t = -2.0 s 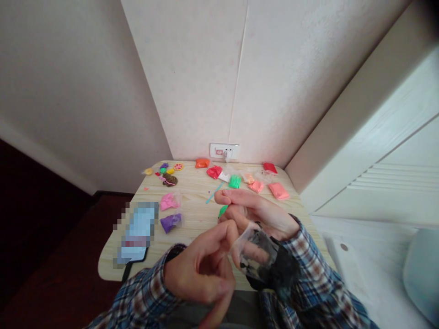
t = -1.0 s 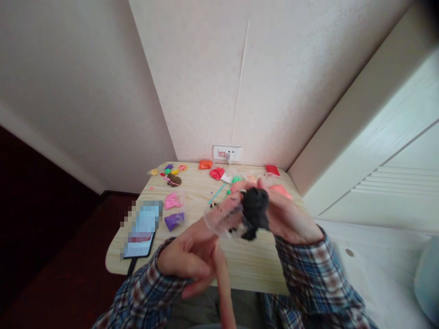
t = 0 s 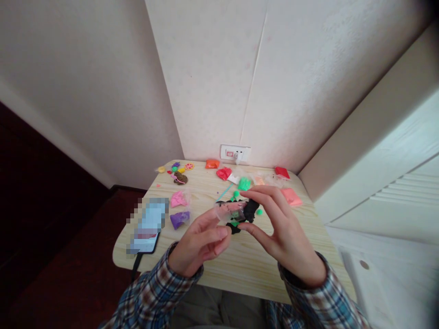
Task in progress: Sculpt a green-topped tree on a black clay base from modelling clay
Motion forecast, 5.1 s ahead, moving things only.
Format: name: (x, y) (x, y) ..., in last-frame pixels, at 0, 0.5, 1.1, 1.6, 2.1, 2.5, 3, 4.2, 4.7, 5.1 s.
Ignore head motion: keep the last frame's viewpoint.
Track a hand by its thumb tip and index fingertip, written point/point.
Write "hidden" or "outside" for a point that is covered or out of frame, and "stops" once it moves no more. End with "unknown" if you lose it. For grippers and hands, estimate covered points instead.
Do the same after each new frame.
black clay lump: (250, 210) (260, 214) (262, 214) (263, 207) (268, 208) (269, 210) (275, 208) (272, 211) (261, 205) (262, 215)
clear plastic bag: (230, 213) (238, 220) (238, 214) (238, 219) (237, 214) (237, 214) (242, 214) (242, 206) (242, 212) (241, 204)
left hand: (230, 230)/(238, 205) (226, 247)/(251, 222) (239, 224)/(237, 228) (231, 224)/(228, 234) (231, 219)/(233, 224) (227, 217)/(230, 228) (223, 224)/(239, 221) (229, 241)/(233, 191) (247, 252)/(239, 191) (242, 233)/(239, 187)
right hand: (240, 224)/(240, 195) (241, 222)/(246, 199) (245, 215)/(255, 201) (258, 211)/(253, 205) (263, 211)/(262, 201) (268, 208)/(261, 204) (282, 204)/(272, 206) (265, 210)/(269, 187) (253, 206)/(262, 180) (251, 209)/(257, 185)

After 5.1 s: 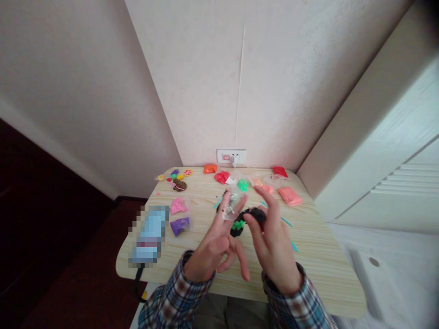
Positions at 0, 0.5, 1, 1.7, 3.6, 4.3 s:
black clay lump: (256, 216) (269, 214) (280, 210) (252, 222) hidden (315, 207)
clear plastic bag: (233, 206) (244, 208) (241, 214) (236, 230) (240, 224) (247, 220)
left hand: (233, 234)/(231, 189) (260, 251)/(248, 197) (237, 243)/(255, 241) (243, 240)/(252, 230) (218, 271)/(238, 209) (252, 283)/(260, 223)
right hand: (245, 210)/(250, 186) (256, 212)/(264, 209) (259, 210)/(269, 208) (253, 226)/(247, 209) unknown

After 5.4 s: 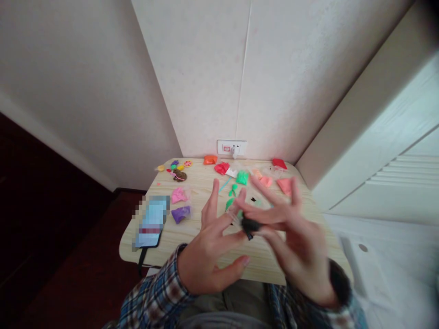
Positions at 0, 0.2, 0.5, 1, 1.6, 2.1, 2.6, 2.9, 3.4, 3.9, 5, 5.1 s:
black clay lump: (251, 226) (289, 204) (266, 200) (283, 210) (271, 214) (304, 209) (324, 203) (261, 204) (281, 207) (267, 233) (277, 240) (277, 240)
clear plastic bag: (239, 211) (245, 215) (248, 219) (247, 214) (247, 223) (248, 220) (238, 207) (234, 199) (244, 221) (254, 256) (264, 266) (263, 267)
left hand: (241, 254)/(259, 226) (241, 254)/(259, 228) (242, 259)/(261, 232) (241, 256)/(260, 230) (244, 253)/(258, 242) (234, 275)/(252, 241) (231, 268)/(244, 213) (246, 258)/(243, 199) (231, 226)/(245, 236) (233, 231)/(228, 234) (242, 232)/(242, 230) (242, 233)/(244, 230)
right hand: (254, 223)/(250, 220) (277, 205)/(276, 208) (262, 200)/(263, 205) (282, 208)/(281, 213) (260, 219)/(258, 215) (284, 208)/(280, 207) (295, 200)/(287, 205) (263, 207)/(260, 206) (280, 206)/(277, 194) (261, 226)/(258, 213) (258, 236)/(253, 233) (261, 237)/(253, 234)

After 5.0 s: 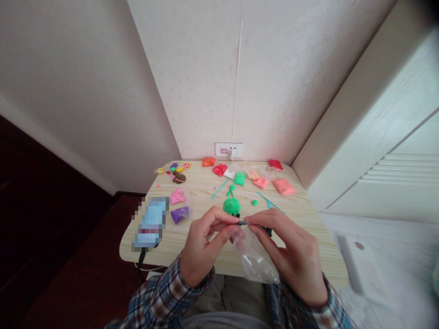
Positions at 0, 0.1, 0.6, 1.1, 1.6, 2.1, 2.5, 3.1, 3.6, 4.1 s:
black clay lump: (268, 232) (268, 232) (268, 232) (268, 232) (268, 232) (268, 232) (268, 232) (275, 224) (263, 225) (251, 233)
clear plastic bag: (255, 257) (255, 257) (255, 259) (256, 255) (260, 269) (279, 287) (266, 262) (253, 242) (256, 243) (259, 254)
left hand: (236, 226)/(236, 224) (236, 227)/(238, 225) (234, 228)/(240, 222) (234, 225)/(243, 224) (232, 233)/(243, 239) (250, 250)/(250, 252) (253, 256)/(245, 242) (247, 242)/(241, 231) (251, 242)/(246, 235) (254, 247)/(245, 240)
right hand: (251, 230)/(246, 226) (254, 231)/(246, 227) (256, 231)/(247, 227) (257, 234)/(247, 221) (258, 237)/(249, 238) (263, 239)/(260, 255) (267, 223)/(259, 233) (272, 227)/(266, 222) (267, 233)/(249, 227) (264, 234)/(247, 231)

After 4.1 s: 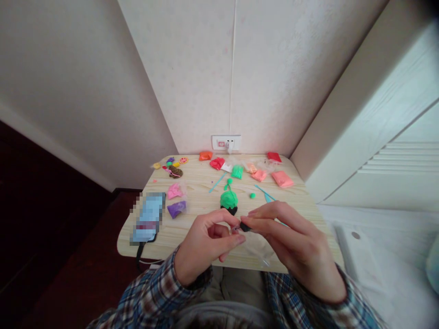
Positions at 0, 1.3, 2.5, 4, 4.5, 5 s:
black clay lump: (246, 226) (257, 229) (286, 233) (277, 229) (266, 242) (289, 241)
clear plastic bag: (255, 247) (267, 255) (284, 290) (259, 243) (258, 254) (272, 269)
left hand: (250, 240)/(241, 232) (256, 252)/(251, 241) (256, 248)/(251, 252) (235, 230)/(238, 236) (240, 232)/(241, 238) (241, 235)/(243, 242)
right hand: (260, 227)/(243, 224) (278, 247)/(252, 239) (271, 242)/(268, 251) (260, 228)/(260, 222) (266, 240)/(250, 235) (276, 242)/(265, 237)

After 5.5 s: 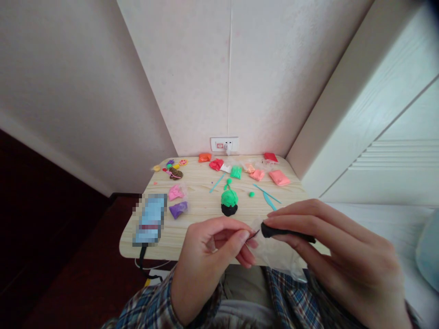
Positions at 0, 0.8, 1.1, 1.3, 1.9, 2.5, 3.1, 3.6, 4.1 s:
black clay lump: (283, 232) (296, 231) (310, 235) (312, 240) (300, 248) (301, 249) (283, 220) (272, 224) hidden
clear plastic bag: (277, 253) (270, 227) (270, 221) (275, 220) (278, 218) (274, 214) (196, 198) stops
left hand: (253, 231)/(254, 242) (258, 237)/(268, 234) (263, 237)/(276, 236) (266, 240)/(281, 242) (269, 241)/(278, 248) (264, 230)/(266, 242) (194, 201)/(197, 201) (206, 203)/(206, 194) (245, 222)/(252, 202)
right hand: (280, 235)/(264, 228) (277, 243)/(264, 219) (286, 237)/(278, 225) (293, 242)/(277, 223) (281, 252)/(272, 241) (275, 248)/(272, 244) (280, 205)/(271, 204) (272, 207)/(262, 211) (258, 238)/(247, 192)

